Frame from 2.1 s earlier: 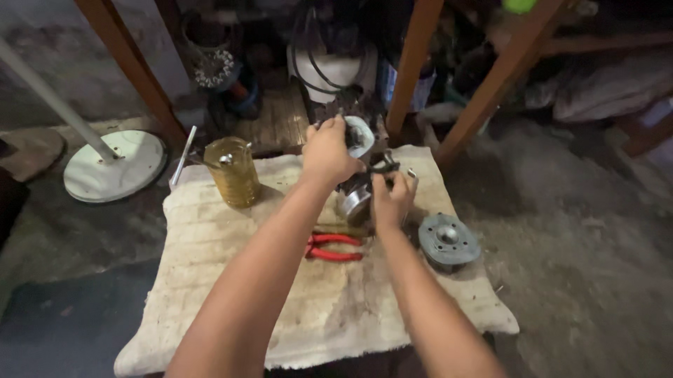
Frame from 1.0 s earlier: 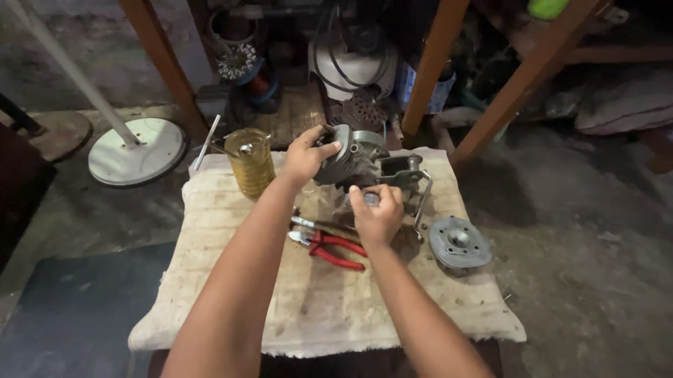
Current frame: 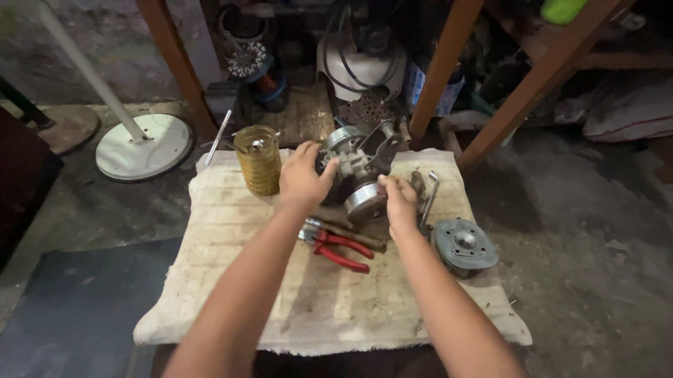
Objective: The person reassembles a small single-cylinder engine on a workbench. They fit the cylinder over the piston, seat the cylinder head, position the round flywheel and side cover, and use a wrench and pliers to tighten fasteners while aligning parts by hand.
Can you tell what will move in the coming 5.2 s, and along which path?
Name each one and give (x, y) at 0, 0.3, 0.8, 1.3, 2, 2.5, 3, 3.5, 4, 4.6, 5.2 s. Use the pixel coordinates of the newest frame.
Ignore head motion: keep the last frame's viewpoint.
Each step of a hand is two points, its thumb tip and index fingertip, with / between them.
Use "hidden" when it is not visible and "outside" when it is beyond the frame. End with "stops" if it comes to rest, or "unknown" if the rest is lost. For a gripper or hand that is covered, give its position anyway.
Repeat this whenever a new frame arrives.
piece of brown sandpaper: hidden hidden (397, 190) (395, 173) (391, 184) (388, 193) (381, 180) (388, 180) (391, 161) (382, 167) (369, 170)
left hand: (338, 159)/(318, 142) (338, 175)/(318, 148) (338, 173)/(318, 147) (340, 181)/(317, 147) (337, 193)/(326, 150) (376, 195)/(379, 183) (372, 182)/(373, 173) (383, 175)/(393, 162) (380, 165)/(390, 153) (378, 180)/(382, 175) (366, 182)/(356, 160)
right hand: (380, 176)/(378, 180) (345, 201)/(354, 196) (388, 180)/(395, 183) (377, 167)/(394, 173) (377, 201)/(369, 190) (387, 191)/(388, 181) (390, 181)/(389, 174) (389, 177)/(384, 168) (393, 169)/(385, 165) (380, 181)/(380, 176) (394, 177)/(385, 162)

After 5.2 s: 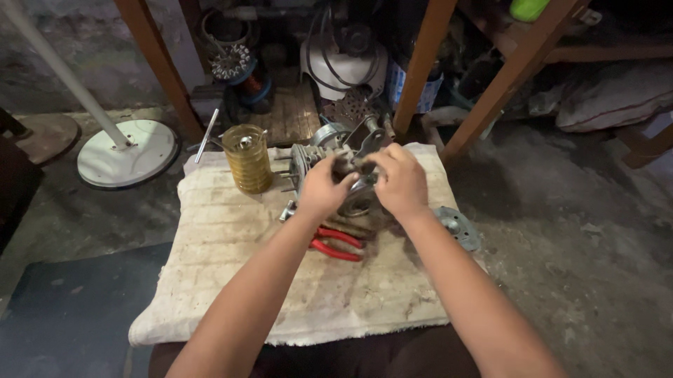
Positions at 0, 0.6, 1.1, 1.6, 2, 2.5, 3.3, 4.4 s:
small single-cylinder engine with flywheel: (334, 149) (334, 149) (340, 158) stops
red-handled pliers: (330, 242) (332, 250) (285, 251) stops
small wooden-handled hammer: (339, 226) (339, 234) (299, 245) stops
piece of brown sandpaper: (355, 166) (363, 185) (366, 183) (369, 181) hidden hidden hidden hidden
left hand: (353, 178)/(342, 158) (330, 247)/(331, 217) (296, 184)/(293, 156) (324, 192)/(304, 147) (321, 196)/(303, 145) (315, 200)/(303, 150) stops
right hand: (381, 172)/(371, 158) (353, 179)/(358, 172) (340, 184)/(339, 176) (362, 169)/(360, 165) (351, 180)/(349, 170) (337, 196)/(334, 186) (349, 187)/(346, 181) (376, 171)/(366, 168)

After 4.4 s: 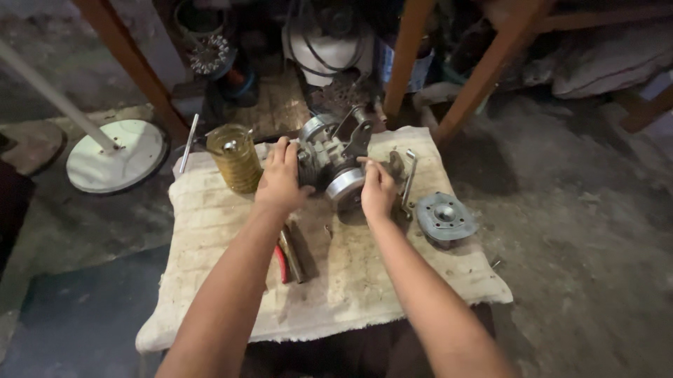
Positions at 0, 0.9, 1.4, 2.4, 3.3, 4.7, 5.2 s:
left hand: (311, 191)/(293, 141) (307, 193)/(295, 143) (309, 191)/(293, 141) (357, 181)/(360, 165) (328, 202)/(322, 186) (343, 205)/(326, 185) (332, 194)/(316, 172)
right hand: (370, 157)/(359, 154) (324, 210)/(317, 196) (328, 187)/(328, 181) (386, 168)/(379, 160) (383, 173)/(376, 164) (360, 162)/(359, 158) (379, 169)/(374, 167)

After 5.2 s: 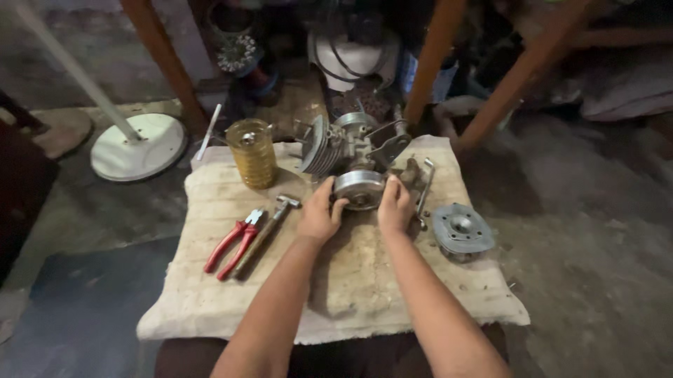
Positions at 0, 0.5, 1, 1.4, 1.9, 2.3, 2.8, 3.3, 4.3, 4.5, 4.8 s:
left hand: (345, 200)/(330, 177) (348, 201)/(333, 180) (351, 199)/(340, 185) (346, 196)/(337, 183) (345, 205)/(336, 186) (345, 203)/(339, 185) (341, 198)/(337, 183) (339, 196)/(337, 185) (340, 194)/(340, 185) (340, 197)/(341, 184) (360, 211)/(341, 189)
right hand: (394, 177)/(390, 176) (390, 159)/(379, 160) (399, 159)/(387, 156) (395, 157)/(380, 155) (377, 163)/(373, 157) (347, 175)/(344, 164) (352, 168)/(351, 160) (377, 154)/(373, 151) (376, 163)/(372, 159) (347, 177)/(346, 166) (376, 173)/(390, 160)

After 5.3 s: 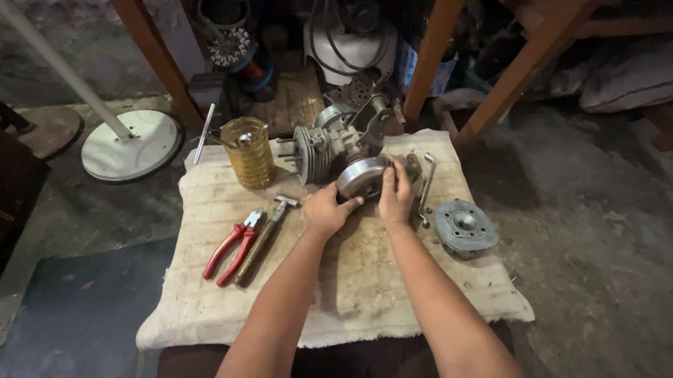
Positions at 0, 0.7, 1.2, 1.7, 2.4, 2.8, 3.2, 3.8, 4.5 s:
left hand: (362, 200)/(345, 187) (348, 202)/(342, 193) (355, 199)/(336, 180) stops
right hand: (389, 169)/(389, 158) (327, 185)/(332, 181) (351, 159)/(351, 154) (394, 151)/(389, 153) (389, 152)/(388, 152) (349, 162)/(352, 160) (377, 151)/(373, 152) (399, 159)/(392, 164) (384, 156)/(375, 149)

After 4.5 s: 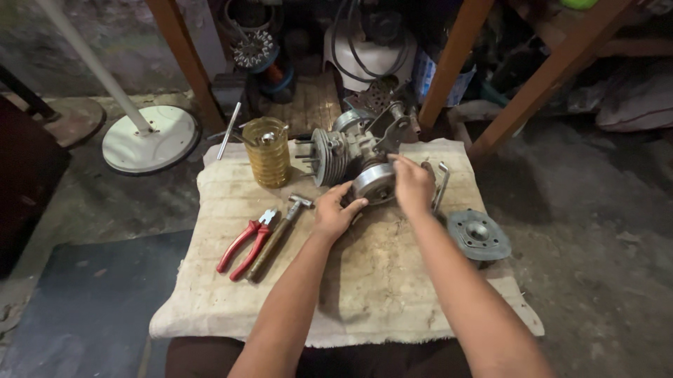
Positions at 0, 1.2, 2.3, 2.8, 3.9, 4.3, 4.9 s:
right hand: (398, 163)/(389, 156) (404, 166)/(397, 158) (373, 185)/(359, 170) (389, 192)/(388, 161) (376, 198)/(382, 167) (374, 198)/(379, 163) (368, 200)/(383, 171)

